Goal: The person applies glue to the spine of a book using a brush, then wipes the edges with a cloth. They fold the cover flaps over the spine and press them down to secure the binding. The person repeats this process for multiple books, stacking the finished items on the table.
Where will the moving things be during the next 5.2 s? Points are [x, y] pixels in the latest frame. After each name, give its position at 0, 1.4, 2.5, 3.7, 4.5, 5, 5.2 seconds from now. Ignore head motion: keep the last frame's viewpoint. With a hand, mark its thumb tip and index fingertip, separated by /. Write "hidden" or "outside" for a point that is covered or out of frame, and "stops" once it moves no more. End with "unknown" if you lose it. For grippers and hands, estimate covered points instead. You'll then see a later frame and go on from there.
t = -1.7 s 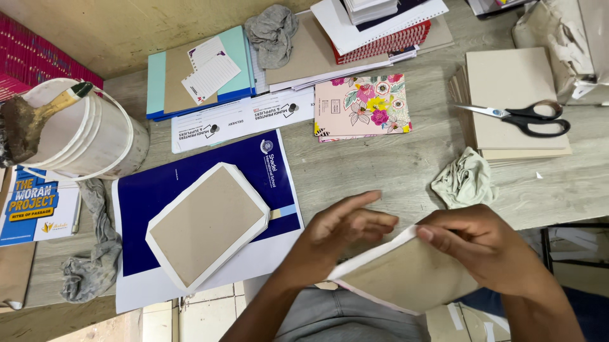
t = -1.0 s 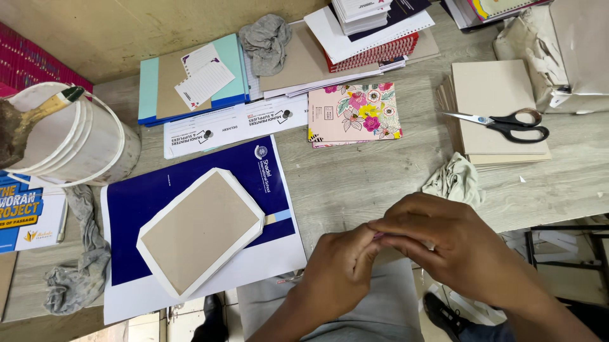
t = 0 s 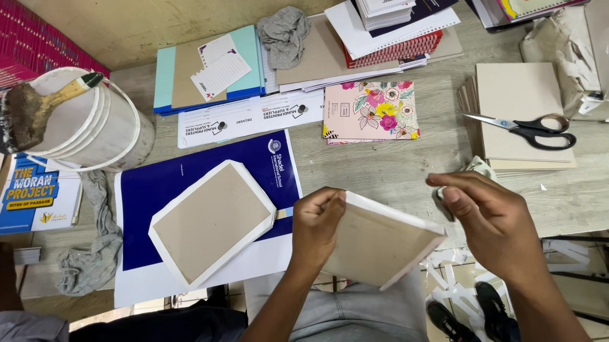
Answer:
cardboard cover with floral paper edges: [379, 242] [377, 217] [374, 233] [368, 231] [381, 250] [394, 265] [397, 268]
pale green cloth: [473, 173] [473, 173] [422, 184] [393, 182] stops
left hand: [343, 192]/[335, 217] [374, 188]/[384, 162] [380, 200]/[383, 199] [348, 191]/[361, 177] [346, 271]/[345, 270] [340, 245]/[339, 250] [343, 240]/[351, 244]
right hand: [448, 190]/[431, 184] [389, 183]/[398, 163] [421, 215]/[416, 213] [433, 215]/[467, 184] [335, 235]/[335, 238] [350, 242]/[343, 245] [356, 242]/[352, 245]

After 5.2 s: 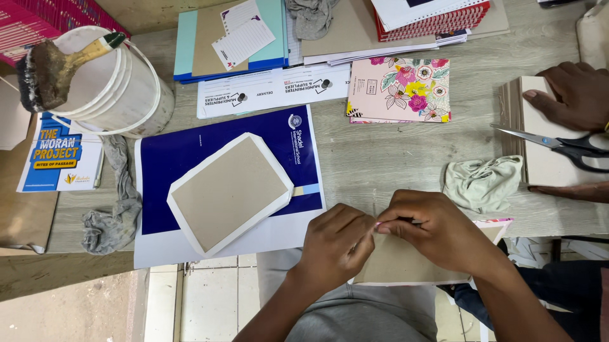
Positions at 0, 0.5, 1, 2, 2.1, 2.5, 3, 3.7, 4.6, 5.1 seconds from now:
cardboard cover with floral paper edges: [419, 256] [432, 265] [413, 250] [380, 257] [383, 257] [364, 279] [355, 275] [366, 256] [393, 207] [392, 213]
left hand: [365, 223]/[373, 228] [386, 225]/[388, 238] [293, 205]/[360, 204] [378, 236]/[381, 237] [377, 240]/[379, 236] [380, 237]/[373, 250] [361, 224]/[366, 240] [331, 207]/[338, 221] [398, 179]/[381, 153] [408, 182]/[409, 161]
right hand: [377, 227]/[372, 229] [397, 232]/[394, 237] [457, 198]/[452, 200] [398, 225]/[389, 228] [402, 229]/[389, 231] [391, 234]/[392, 239] [394, 226]/[379, 218] [412, 229]/[405, 240] [407, 172]/[422, 158] [408, 181]/[415, 163]

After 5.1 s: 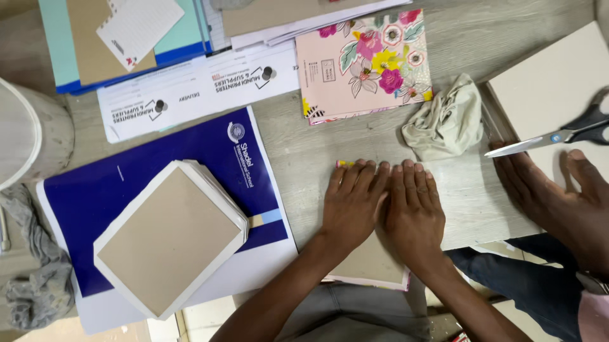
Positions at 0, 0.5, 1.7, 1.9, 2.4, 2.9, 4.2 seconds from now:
cardboard cover with floral paper edges: [373, 233] [364, 245] [358, 247] [365, 235] [384, 252] [397, 278] [370, 71]
pale green cloth: [444, 121] [375, 140] [488, 168] [482, 175] [490, 179] stops
left hand: [388, 191]/[387, 165] [371, 209]/[379, 198] [320, 280]/[331, 274] [329, 283]/[336, 280] [302, 276]/[330, 282] [292, 248]/[314, 235] [320, 74]/[300, 71]
right hand: [388, 191]/[395, 167] [365, 170]/[364, 166] [486, 191]/[472, 184] [453, 204]/[459, 179] [449, 199]/[448, 221] [472, 186]/[456, 202] [419, 47]/[433, 42]

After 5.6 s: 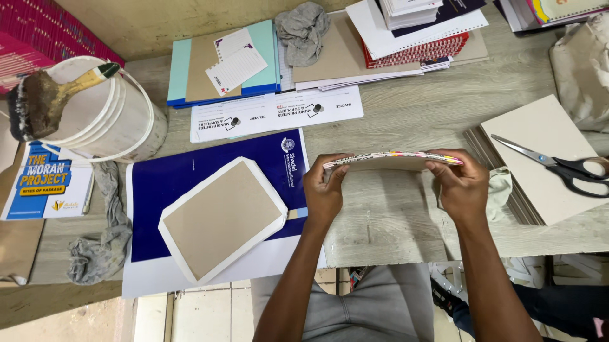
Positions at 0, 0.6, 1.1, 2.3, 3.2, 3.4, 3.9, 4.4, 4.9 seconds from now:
cardboard cover with floral paper edges: [390, 164] [390, 143] [390, 141] [390, 147] [396, 137] stops
stack of pink floral covers: [390, 156] [388, 142] [389, 140] [387, 150] [395, 139] stops
wide glue brush: [59, 95] [59, 95] [59, 95] [61, 69] [275, 135] [271, 144] [260, 131] [351, 204] [262, 141]
left hand: [350, 164]/[349, 157] [388, 131]/[353, 109] [399, 130]/[359, 113] [68, 84]/[59, 76] [244, 200]/[218, 173] [244, 200]/[228, 178] [246, 200]/[233, 177] [246, 201]/[230, 176] [251, 207]/[231, 189]
right hand: [427, 166]/[434, 157] [424, 114]/[430, 109] [433, 91]/[428, 121] [409, 122]/[420, 147] [279, 151]/[292, 165] [269, 164]/[286, 171] [256, 155]/[276, 154] [345, 231]/[359, 230] [267, 154]/[278, 153]

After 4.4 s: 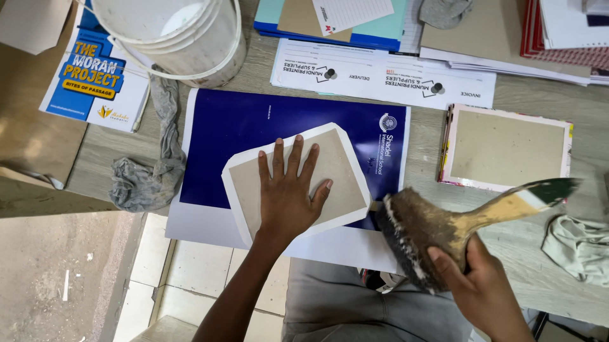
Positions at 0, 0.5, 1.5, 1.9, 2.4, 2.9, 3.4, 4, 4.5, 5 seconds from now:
wide glue brush: [457, 226] [388, 124] [240, 142] [338, 107] [398, 257] [369, 230] [348, 246] [381, 218] [419, 132] [375, 95]
left hand: [329, 181]/[316, 146] [332, 190]/[313, 162] [327, 194]/[318, 172] [327, 192]/[308, 168] [296, 232]/[294, 179] [286, 203]/[293, 165] [288, 200]/[296, 163] [284, 200]/[292, 169] stops
right hand: [435, 251]/[446, 252] [381, 138]/[391, 140] [253, 152]/[253, 145] [342, 125]/[347, 128] [398, 271]/[385, 236] [372, 235]/[360, 210] [344, 248]/[332, 223] [375, 218]/[359, 208] [388, 157]/[405, 165] [364, 120]/[382, 128]

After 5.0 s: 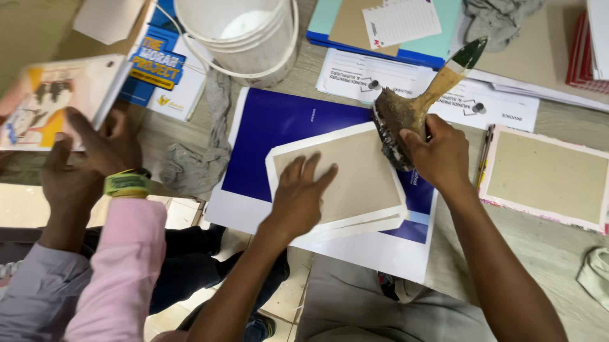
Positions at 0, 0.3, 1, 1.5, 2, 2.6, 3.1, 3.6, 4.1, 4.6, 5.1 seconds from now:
wide glue brush: [419, 109] [317, 150] [265, 187] [276, 177] [286, 191] [297, 238] outside outside stops
left hand: [320, 202]/[334, 171] [363, 209]/[341, 179] [396, 212]/[353, 181] [402, 214]/[358, 180] [405, 219]/[368, 190] [374, 203]/[335, 182] [399, 216]/[360, 186] [98, 171]/[91, 153] [193, 157]/[186, 153] [370, 199]/[353, 161] [387, 223]/[364, 172]
right hand: [405, 132]/[423, 141] [327, 156]/[335, 154] [262, 215]/[292, 194] [266, 196]/[267, 193] [276, 208]/[276, 205] [288, 200]/[282, 203] outside outside [404, 102]/[395, 105] [420, 220]/[412, 210] [417, 204]/[408, 189]

